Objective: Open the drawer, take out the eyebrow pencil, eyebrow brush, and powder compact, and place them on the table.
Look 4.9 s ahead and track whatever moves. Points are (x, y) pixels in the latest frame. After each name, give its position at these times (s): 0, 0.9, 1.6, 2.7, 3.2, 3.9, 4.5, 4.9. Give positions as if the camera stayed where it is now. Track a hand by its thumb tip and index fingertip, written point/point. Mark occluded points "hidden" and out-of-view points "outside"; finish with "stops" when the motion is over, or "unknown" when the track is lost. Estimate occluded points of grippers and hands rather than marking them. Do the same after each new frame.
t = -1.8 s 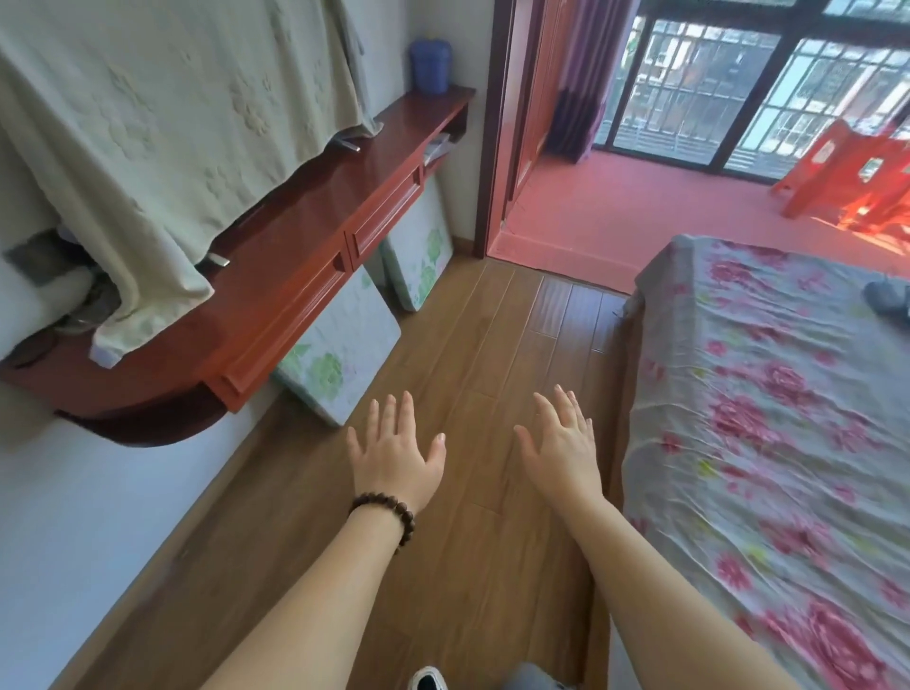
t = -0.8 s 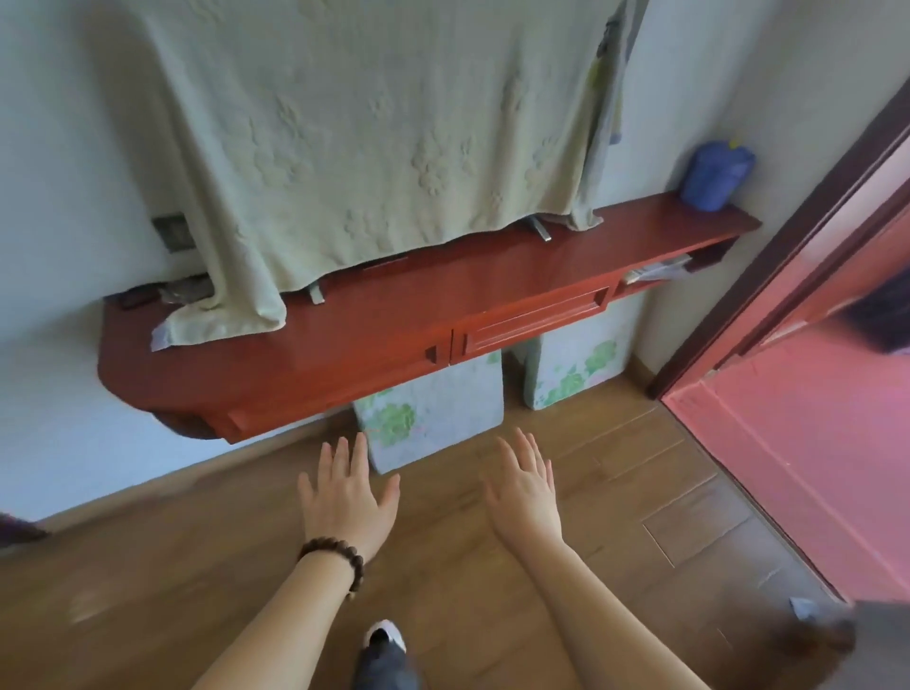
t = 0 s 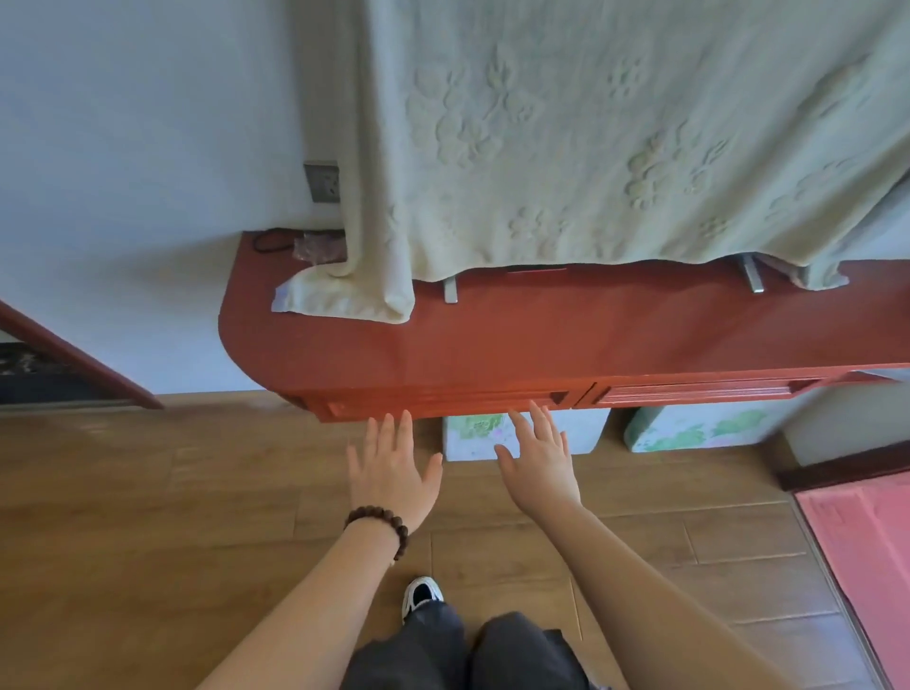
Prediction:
red wooden drawer: (448, 403) (457, 409) (459, 447) (464, 527) stops
dark eyebrow pencil: hidden hidden (362, 445) (362, 445) (362, 445) (355, 475) (391, 489) (441, 382)
thin pale eyebrow brush: hidden hidden (384, 444) (384, 444) (384, 444) (407, 479) (424, 476) (484, 363)
left hand: (435, 447)/(403, 404) (342, 399)/(382, 407) (336, 468)/(381, 471) (331, 588)/(384, 583) (359, 550)/(364, 537) (367, 490)/(335, 458) (382, 484)/(375, 470) (442, 364)/(432, 343)
right hand: (501, 439)/(514, 405) (560, 390)/(519, 401) (577, 451)/(529, 459) (598, 558)/(552, 562) (461, 559)/(447, 567) (370, 481)/(391, 466) (423, 465)/(424, 465) (485, 361)/(485, 363)

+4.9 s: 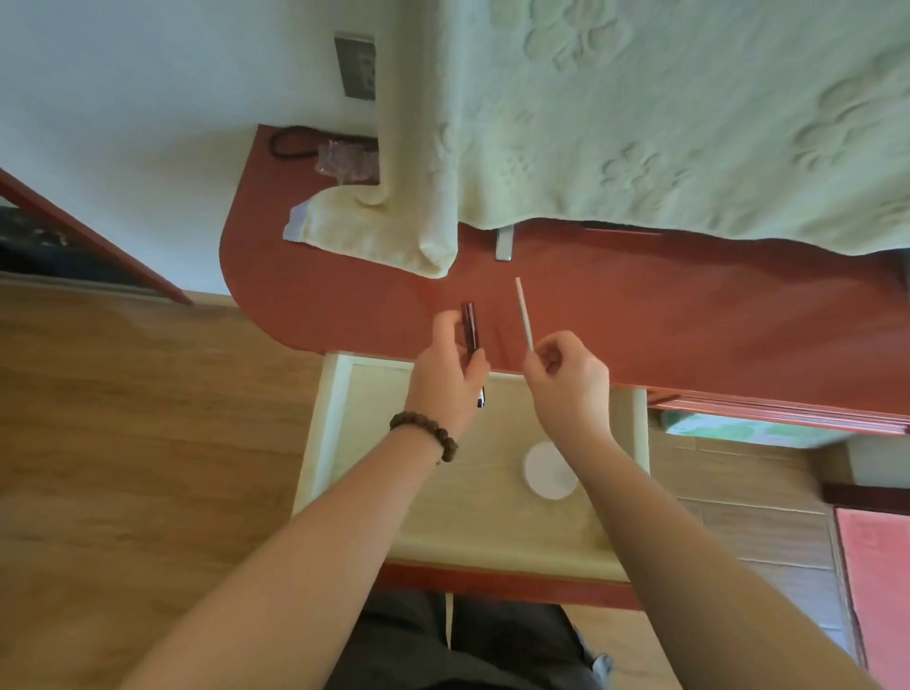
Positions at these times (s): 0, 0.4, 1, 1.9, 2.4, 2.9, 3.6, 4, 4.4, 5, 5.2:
red wooden drawer: (472, 534) (472, 534) (472, 534) (472, 534) (472, 534) (472, 534) (472, 534) (472, 534) (473, 529) (480, 464) (479, 436)
dark eyebrow pencil: (473, 351) (508, 288) (510, 288) stops
thin pale eyebrow brush: (528, 331) (550, 291) (544, 302) (552, 298) stops
round white powder compact: (550, 469) (550, 469) (550, 469) (560, 443) (605, 284) (604, 285) (610, 289) stops
left hand: (479, 349)/(470, 319) (526, 287)/(504, 281) (536, 291)/(501, 286) (523, 348)/(468, 282) (524, 345)/(467, 280) (525, 347)/(469, 281) (462, 504)/(429, 459) (427, 644)/(309, 602) (445, 586)/(323, 564) (449, 497)/(332, 480) (453, 458)/(336, 442)
right hand: (533, 354)/(533, 357) (566, 295)/(567, 295) (555, 296)/(567, 303) (540, 457)/(567, 401) (589, 293)/(613, 252) (581, 302)/(613, 246) (570, 523)/(604, 471) (514, 666)/(591, 617) (522, 607)/(625, 605) (526, 515)/(616, 517) (527, 478)/(615, 480)

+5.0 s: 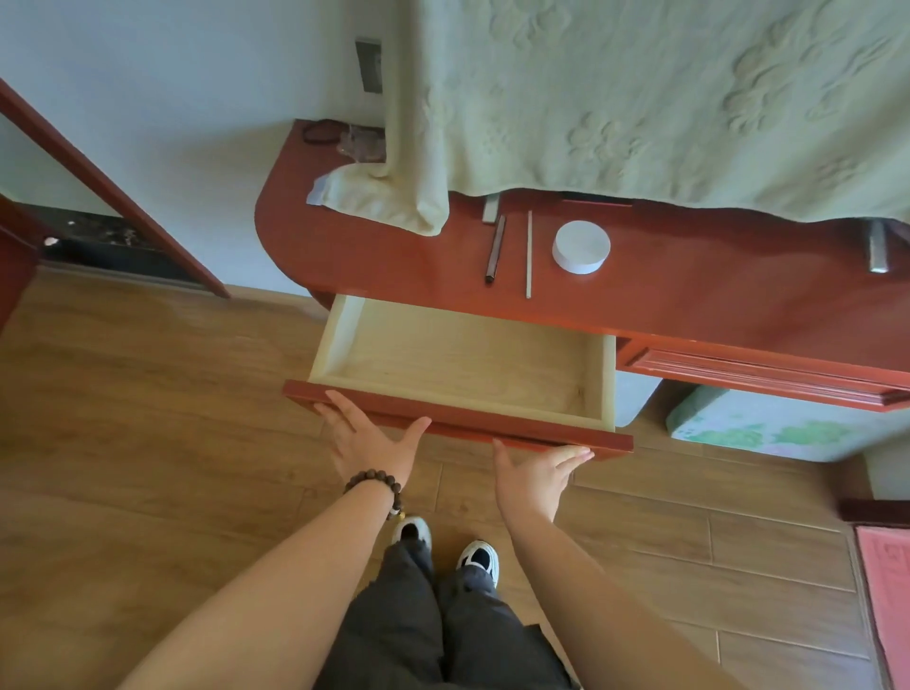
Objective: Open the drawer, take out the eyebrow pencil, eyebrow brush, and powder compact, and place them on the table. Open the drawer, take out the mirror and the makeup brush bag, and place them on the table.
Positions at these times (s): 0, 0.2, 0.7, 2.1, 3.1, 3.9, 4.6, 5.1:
red wooden drawer: (461, 398) (462, 375) (471, 336) stops
red wooden drawer: (761, 378) (761, 378) (761, 378) (761, 378) (761, 378) (779, 401) (783, 495) (796, 510)
left hand: (428, 413)/(329, 390) (434, 381)/(335, 361) (436, 326)/(349, 313) (654, 393)/(643, 338) (738, 397)/(674, 378) (753, 381)/(683, 395) (766, 513)/(689, 514) (778, 530)/(723, 544)
right hand: (496, 436)/(581, 447) (500, 406)/(582, 416) (507, 339)/(584, 354) (734, 413)/(772, 404) (873, 407)/(847, 405) (903, 431)/(827, 420) outside/(839, 540) outside/(857, 565)

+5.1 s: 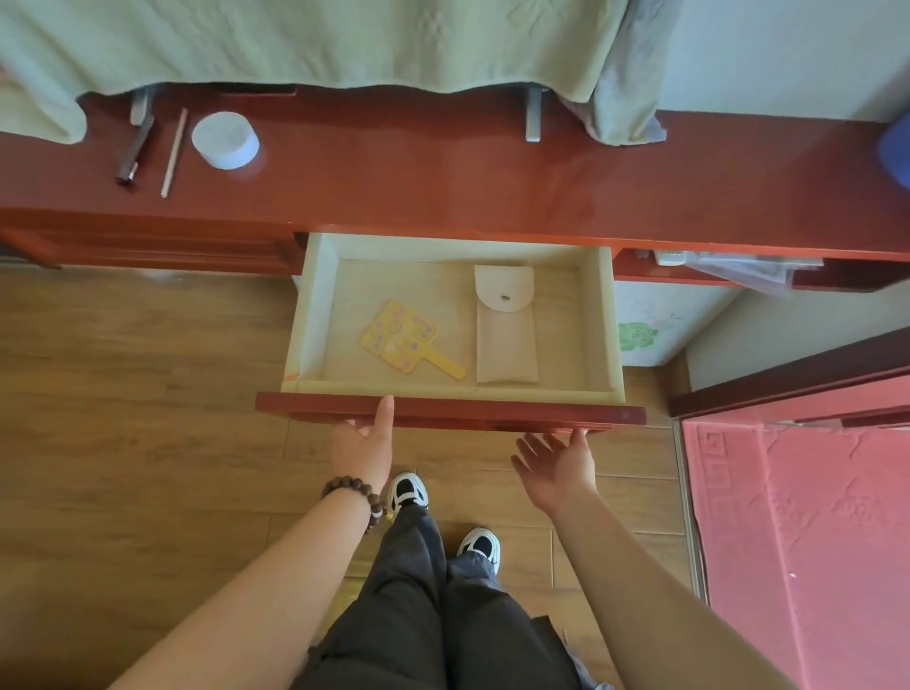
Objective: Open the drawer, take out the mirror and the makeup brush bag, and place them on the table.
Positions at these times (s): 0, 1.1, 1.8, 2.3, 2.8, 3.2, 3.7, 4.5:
yellow hand mirror: (405, 339) (412, 336) (410, 332) (393, 302) (350, 199) (340, 159) (333, 159) (330, 159)
cream makeup brush bag: (506, 323) (517, 342) (517, 341) (507, 330) (471, 248) (457, 174) (448, 170) (447, 158)
left hand: (386, 394)/(371, 420) (423, 350)/(375, 283) (411, 351)/(392, 290) (400, 323)/(369, 279) (358, 226)/(322, 176) (354, 178)/(318, 148) (354, 175)/(309, 147) (371, 383)/(344, 349)
right hand: (574, 425)/(536, 430) (471, 326)/(525, 300) (482, 335)/(524, 289) (484, 319)/(505, 267) (444, 244)/(465, 181) (431, 171)/(455, 125) (418, 174)/(451, 130) (486, 360)/(515, 326)

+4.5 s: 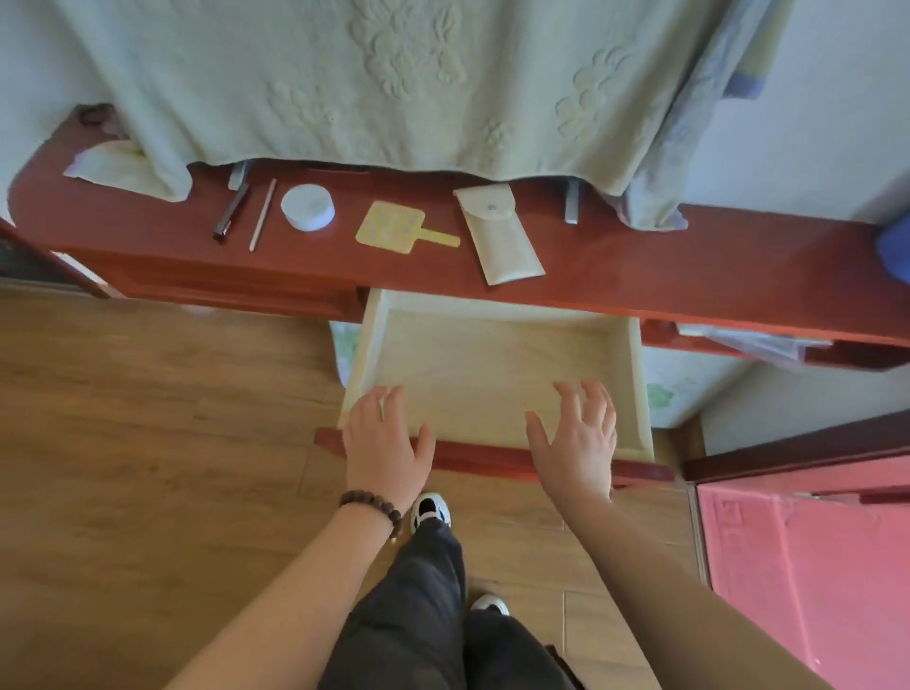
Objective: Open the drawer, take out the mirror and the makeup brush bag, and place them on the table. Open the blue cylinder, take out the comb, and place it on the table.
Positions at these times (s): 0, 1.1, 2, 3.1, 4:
red wooden drawer: (495, 424) (501, 389) (503, 303) (511, 290) hidden
left hand: (426, 426)/(403, 393) (476, 422)/(386, 394) (475, 311)/(399, 296) (640, 306)/(621, 281) outside
right hand: (531, 412)/(557, 382) (537, 421)/(614, 425) (536, 311)/(607, 317) (672, 318)/(700, 317) outside

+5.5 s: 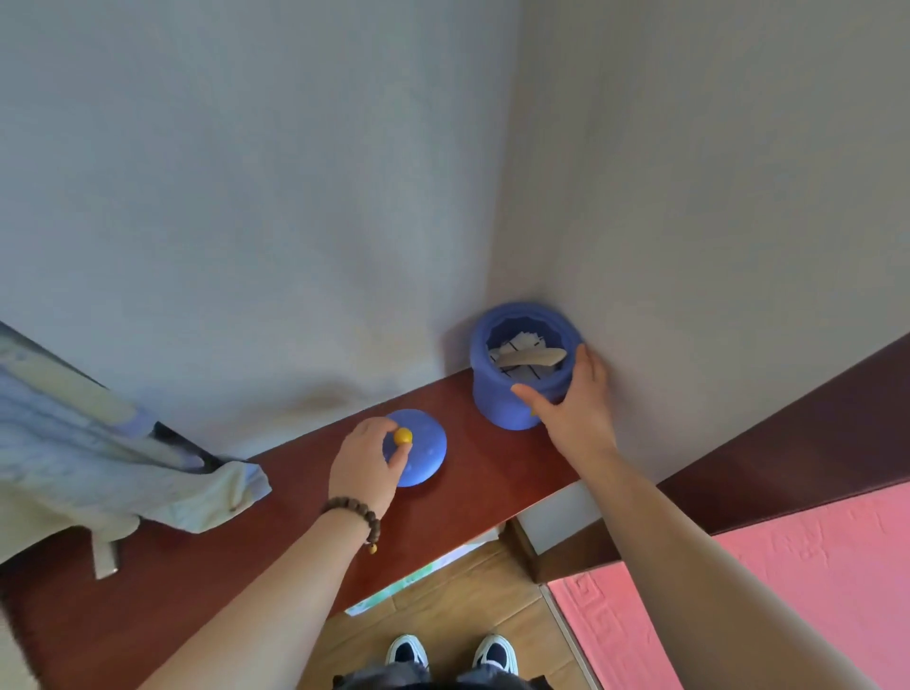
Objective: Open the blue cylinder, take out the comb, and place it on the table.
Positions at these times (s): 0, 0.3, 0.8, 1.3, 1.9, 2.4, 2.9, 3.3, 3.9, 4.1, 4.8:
blue lid with yellow knob: (409, 445) (408, 453) (414, 455) (414, 455) (414, 455) (414, 455) (414, 455) (411, 451) (442, 386) (493, 337) (533, 345)
cream comb: (530, 357) (530, 357) (530, 357) (545, 353) (495, 306) (338, 480) (342, 491) (344, 479) (347, 461) stops
left hand: (404, 436)/(398, 431) (404, 445)/(399, 444) (534, 347)/(536, 319) (543, 352)/(545, 354) (499, 285)/(500, 278) (337, 451)/(331, 461) (339, 487)/(326, 456) (393, 456)/(385, 425) (433, 384)/(424, 374) (483, 335)/(475, 322) (534, 332)/(525, 327)

